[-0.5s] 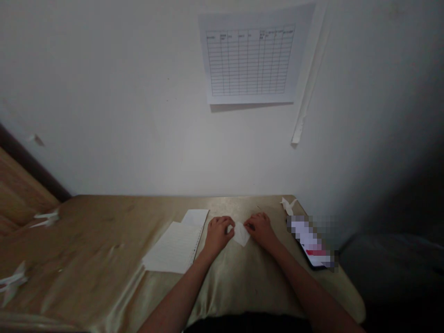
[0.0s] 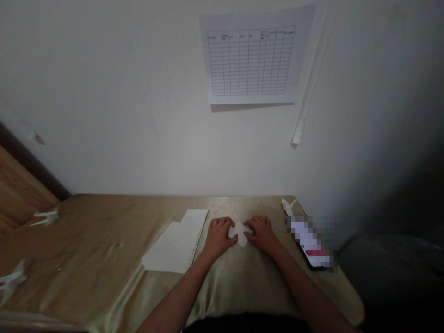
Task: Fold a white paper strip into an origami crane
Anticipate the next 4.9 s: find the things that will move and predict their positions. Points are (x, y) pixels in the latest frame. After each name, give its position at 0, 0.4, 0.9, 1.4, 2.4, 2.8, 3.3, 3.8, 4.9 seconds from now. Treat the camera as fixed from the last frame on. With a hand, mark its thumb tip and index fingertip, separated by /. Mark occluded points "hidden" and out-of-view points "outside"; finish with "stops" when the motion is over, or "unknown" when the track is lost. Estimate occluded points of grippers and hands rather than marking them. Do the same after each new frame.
small folded white origami paper: (241, 234) (241, 233) (241, 234) (239, 238) (239, 239) (241, 229) (243, 225) (242, 230) (241, 235)
left hand: (235, 237)/(235, 228) (240, 245)/(236, 228) (236, 240)/(235, 230) (234, 238)/(235, 229) (233, 234)/(231, 233) (235, 229)/(232, 224) (234, 226)/(233, 218) (237, 233)/(240, 230) (241, 249)/(239, 234)
right hand: (246, 232)/(244, 226) (244, 239)/(242, 227) (245, 244)/(243, 226) (246, 243)/(242, 231) (244, 240)/(245, 227) (247, 230)/(249, 229) (251, 230)/(251, 229) (247, 230)/(247, 231) (247, 241)/(244, 231)

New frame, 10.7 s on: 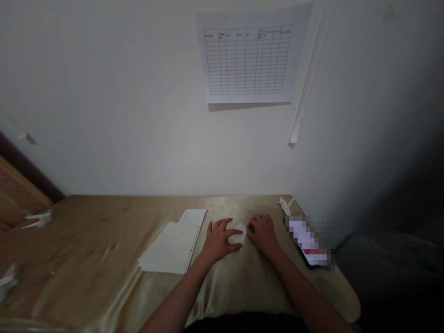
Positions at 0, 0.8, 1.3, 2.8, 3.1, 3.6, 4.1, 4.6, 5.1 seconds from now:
right hand: (248, 228)/(248, 229) (248, 233)/(248, 229) (247, 236)/(247, 229) (244, 240)/(247, 230) (241, 247)/(247, 230) (246, 235)/(247, 230) (249, 228)/(248, 228) (248, 231)/(245, 228) (247, 242)/(242, 229)

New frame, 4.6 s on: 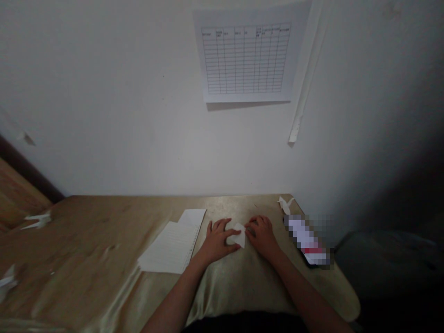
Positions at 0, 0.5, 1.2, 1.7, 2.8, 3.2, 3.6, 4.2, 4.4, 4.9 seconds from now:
left hand: (238, 250)/(240, 234) (240, 249)/(240, 234) (237, 246)/(235, 237) (237, 238)/(235, 238) stops
right hand: (248, 230)/(245, 227) (247, 241)/(241, 229) (249, 239)/(244, 240) (245, 240)/(246, 243) (246, 236)/(241, 232) (243, 235)/(241, 231) (244, 236)/(241, 232) stops

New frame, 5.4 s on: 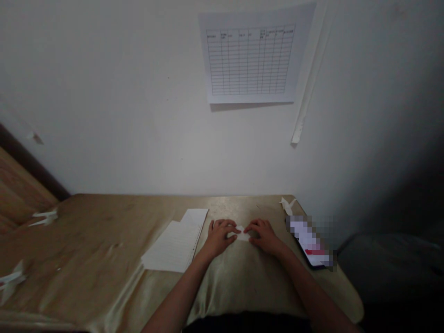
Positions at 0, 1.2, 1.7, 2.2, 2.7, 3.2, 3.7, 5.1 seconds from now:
left hand: (235, 238)/(240, 233) (237, 238)/(240, 234) (240, 239)/(240, 234) (233, 238)/(239, 230) (233, 237)/(238, 230) (233, 234)/(234, 224) (237, 236)/(240, 226) (242, 226)/(243, 222)
right hand: (251, 240)/(244, 233) (249, 237)/(244, 232) (245, 238)/(244, 231) (254, 241)/(245, 230) (257, 241)/(245, 232) (251, 236)/(246, 236) (247, 235)/(244, 229) (252, 221)/(250, 223)

